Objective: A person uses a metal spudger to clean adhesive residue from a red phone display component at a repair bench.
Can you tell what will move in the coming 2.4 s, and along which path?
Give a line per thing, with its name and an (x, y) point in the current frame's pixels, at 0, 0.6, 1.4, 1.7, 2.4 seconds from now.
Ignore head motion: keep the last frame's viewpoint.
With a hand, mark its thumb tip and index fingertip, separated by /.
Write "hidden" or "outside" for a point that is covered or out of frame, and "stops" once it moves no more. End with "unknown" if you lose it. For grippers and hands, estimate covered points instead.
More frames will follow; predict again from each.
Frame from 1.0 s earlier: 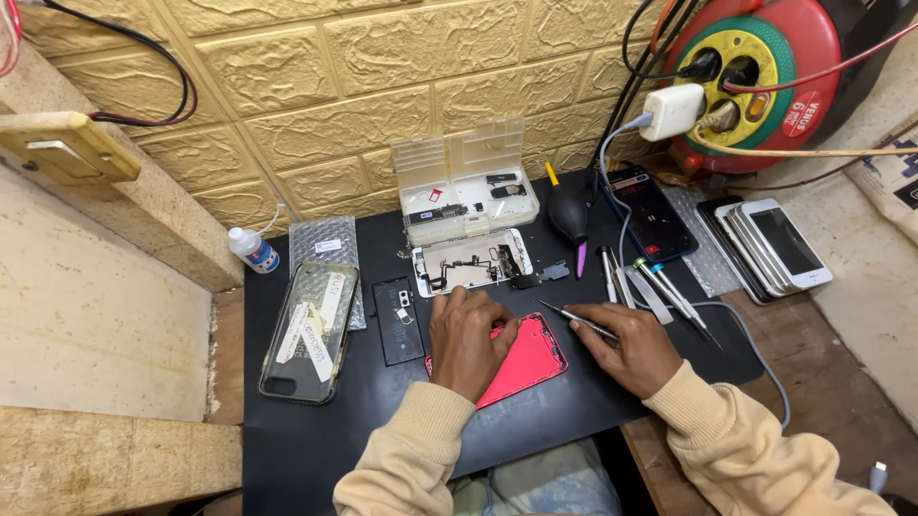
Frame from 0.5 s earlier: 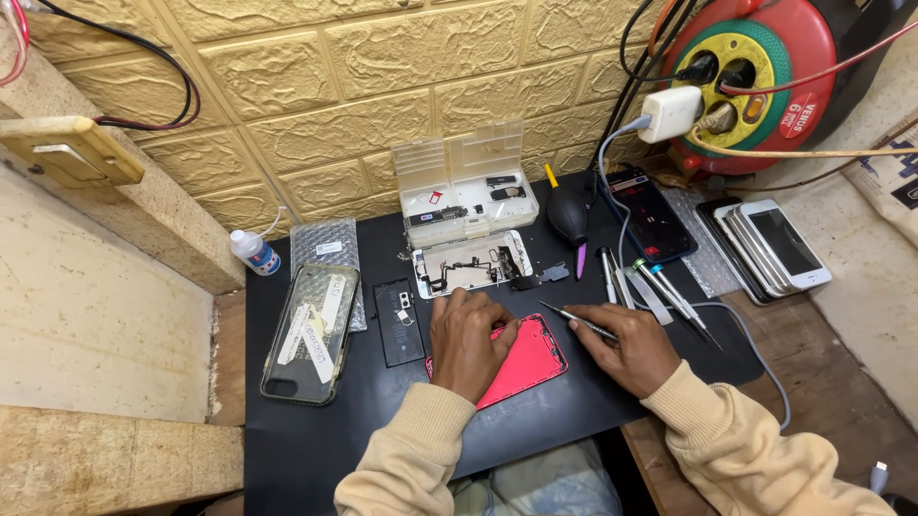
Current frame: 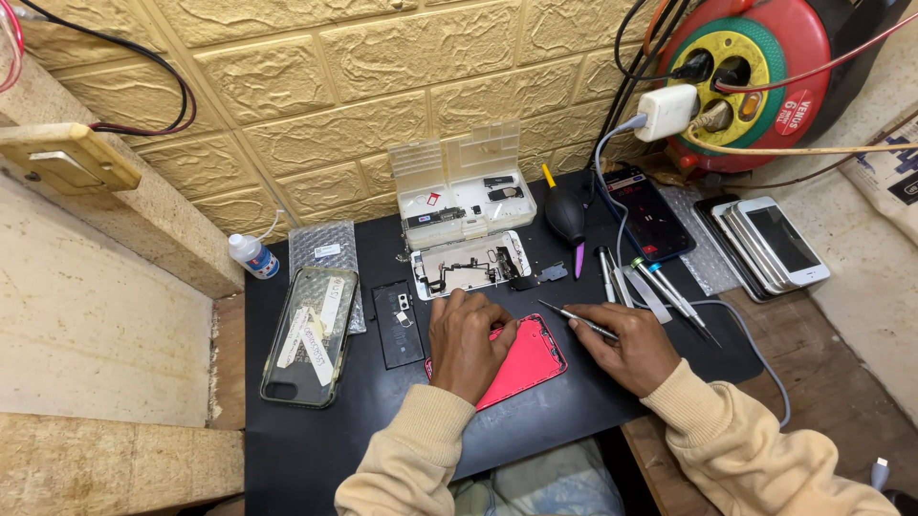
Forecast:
metal spudger: (579, 320) (572, 354) (567, 352) (565, 350) (557, 349)
right hand: (573, 318)/(563, 310) (566, 355)/(568, 353) (562, 354)/(564, 348) (560, 354)/(563, 348) (555, 357)/(557, 349)

